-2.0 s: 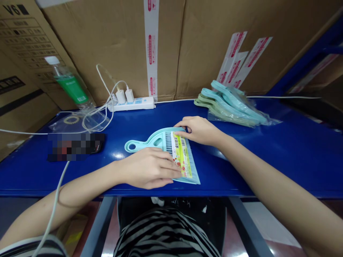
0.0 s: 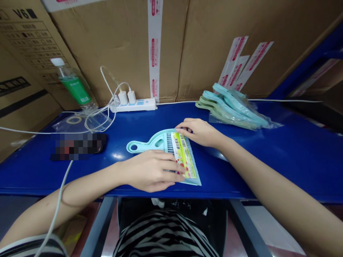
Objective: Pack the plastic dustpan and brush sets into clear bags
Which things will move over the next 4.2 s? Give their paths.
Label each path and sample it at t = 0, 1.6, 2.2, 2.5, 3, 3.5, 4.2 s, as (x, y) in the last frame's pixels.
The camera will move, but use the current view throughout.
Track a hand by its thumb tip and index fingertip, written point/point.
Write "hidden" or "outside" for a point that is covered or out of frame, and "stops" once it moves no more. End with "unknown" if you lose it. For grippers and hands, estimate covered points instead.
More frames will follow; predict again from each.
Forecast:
light blue dustpan and brush set: (168, 153) (171, 153) (187, 141) (190, 135) (190, 139) (189, 143) (178, 150)
clear plastic bag: (74, 126) (86, 136) (121, 129) (136, 138) (138, 144) (143, 141) (142, 154)
left hand: (176, 184)/(183, 182) (107, 121)/(111, 125) (135, 143)/(141, 147) (156, 159)/(156, 155) (148, 145)/(148, 150) (151, 143)/(154, 146) (160, 147)/(166, 150)
right hand: (176, 130)/(173, 132) (179, 129)/(176, 134) (192, 117)/(187, 123) (196, 113)/(193, 119) (196, 116)/(192, 123) (192, 119)/(187, 126) (184, 122)/(179, 129)

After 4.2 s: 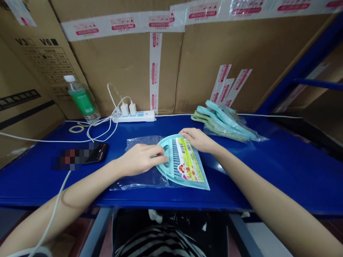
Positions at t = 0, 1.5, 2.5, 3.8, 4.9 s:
light blue dustpan and brush set: (176, 160) (169, 157) (165, 158) (162, 148) (162, 148)
clear plastic bag: (144, 163) (156, 158) (155, 158) (158, 150) (159, 150)
left hand: (160, 157)/(165, 160) (133, 144)/(143, 141) (133, 143)/(142, 137) (126, 144)/(135, 146) (126, 144)/(135, 146)
right hand: (182, 134)/(177, 140) (180, 136)/(177, 139) (178, 133)/(171, 134) (180, 142)/(176, 130) (172, 144)/(171, 136)

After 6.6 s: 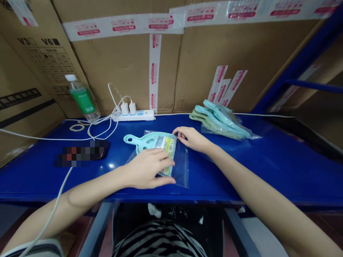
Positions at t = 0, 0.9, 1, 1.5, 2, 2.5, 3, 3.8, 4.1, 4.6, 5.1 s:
light blue dustpan and brush set: (158, 150) (168, 146) stops
clear plastic bag: (163, 157) (170, 156) (171, 156) (170, 156) (172, 155) (172, 154) (172, 155) (171, 150) stops
left hand: (174, 179)/(172, 167) (164, 175)/(153, 174) (162, 171)/(161, 167) (160, 168)/(167, 169) (154, 165)/(161, 164) (160, 165)/(158, 167) (156, 168)/(154, 171) (154, 162)/(150, 168) (153, 156)/(150, 162) (152, 155)/(150, 158) (153, 152)/(150, 155)
right hand: (179, 137)/(172, 137) (198, 158)/(197, 160) (190, 152)/(196, 153) (185, 158)/(192, 148) (190, 165)/(191, 152) (190, 165)/(191, 153) (192, 166)/(192, 153) (191, 167)/(191, 155) (191, 167)/(192, 156) (182, 155)/(191, 164) (185, 157)/(194, 161)

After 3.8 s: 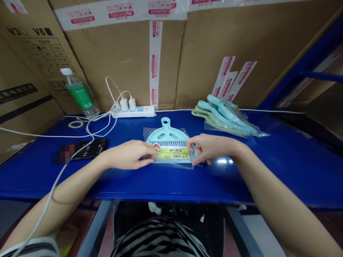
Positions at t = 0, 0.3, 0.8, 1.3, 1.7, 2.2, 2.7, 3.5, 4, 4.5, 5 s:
left hand: (153, 160)/(150, 166) (152, 154)/(150, 161) (152, 152)/(150, 156) (153, 150)/(150, 153) (153, 147)/(150, 149) (147, 145)/(147, 139) (145, 151)/(145, 149) (153, 157)/(162, 154) (149, 155)/(155, 156) (135, 146)/(150, 154) (132, 144)/(145, 154)
right hand: (193, 166)/(193, 153) (193, 165)/(194, 155) (183, 153)/(193, 163) (186, 155)/(196, 160) (187, 154)/(192, 153) (192, 155)/(186, 149) (191, 151)/(187, 153) (177, 153)/(166, 161) (184, 152)/(168, 154) (199, 151)/(182, 155) (198, 147)/(188, 155)

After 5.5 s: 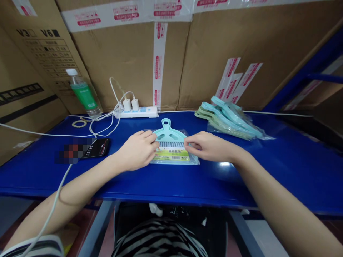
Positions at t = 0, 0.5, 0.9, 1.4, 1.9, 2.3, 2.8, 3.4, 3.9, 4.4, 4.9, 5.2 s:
light blue dustpan and brush set: (170, 144) (170, 145) (169, 145) (169, 145) (169, 145) (169, 145) (169, 141) (158, 136) (146, 128) (143, 126) stops
clear plastic bag: (171, 147) (171, 147) (171, 147) (170, 148) (170, 147) (170, 147) (170, 144) (159, 140) (147, 131) (143, 128) stops
left hand: (154, 150)/(152, 151) (157, 158)/(169, 154) (153, 156)/(160, 156) (151, 158)/(153, 160) (146, 155)/(147, 159) (141, 150)/(143, 155) (155, 156)/(158, 158) (158, 155)/(158, 156) (148, 142)/(152, 143) (147, 139)/(151, 140) stops
right hand: (186, 148)/(195, 154) (174, 150)/(181, 149) (184, 152)/(192, 146) (193, 154)/(194, 149) (194, 154)/(195, 149) (194, 154)/(195, 149) (194, 138)/(189, 137) (201, 122)/(196, 120) (210, 126)/(212, 110) (207, 121)/(213, 112) (208, 124)/(212, 113) (207, 122)/(212, 108)

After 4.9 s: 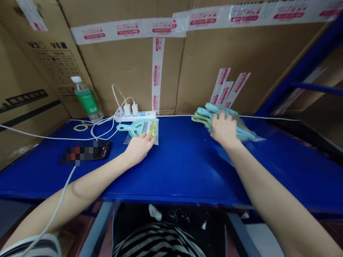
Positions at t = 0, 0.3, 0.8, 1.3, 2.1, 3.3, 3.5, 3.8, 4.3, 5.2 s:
stack of bagged blue and green dustpan sets: (227, 124) (226, 124) (228, 124) (229, 123) (199, 132) (197, 134) stops
left hand: (146, 142)/(150, 142) (147, 142)/(151, 142) (147, 142)/(151, 143) (148, 143)/(151, 142) (146, 144)/(149, 146) (163, 158)/(155, 160) (164, 162)/(156, 163) (164, 167)/(161, 165) (166, 172)/(154, 171) (168, 170)/(157, 170)
right hand: (204, 128)/(207, 117) (203, 126)/(207, 113) (201, 121)/(199, 113) (197, 119)/(195, 113) (172, 132)/(167, 127) (166, 135)/(167, 122) (161, 137)/(159, 131) (154, 151)/(159, 153) (158, 153)/(161, 155) (162, 151)/(163, 152)

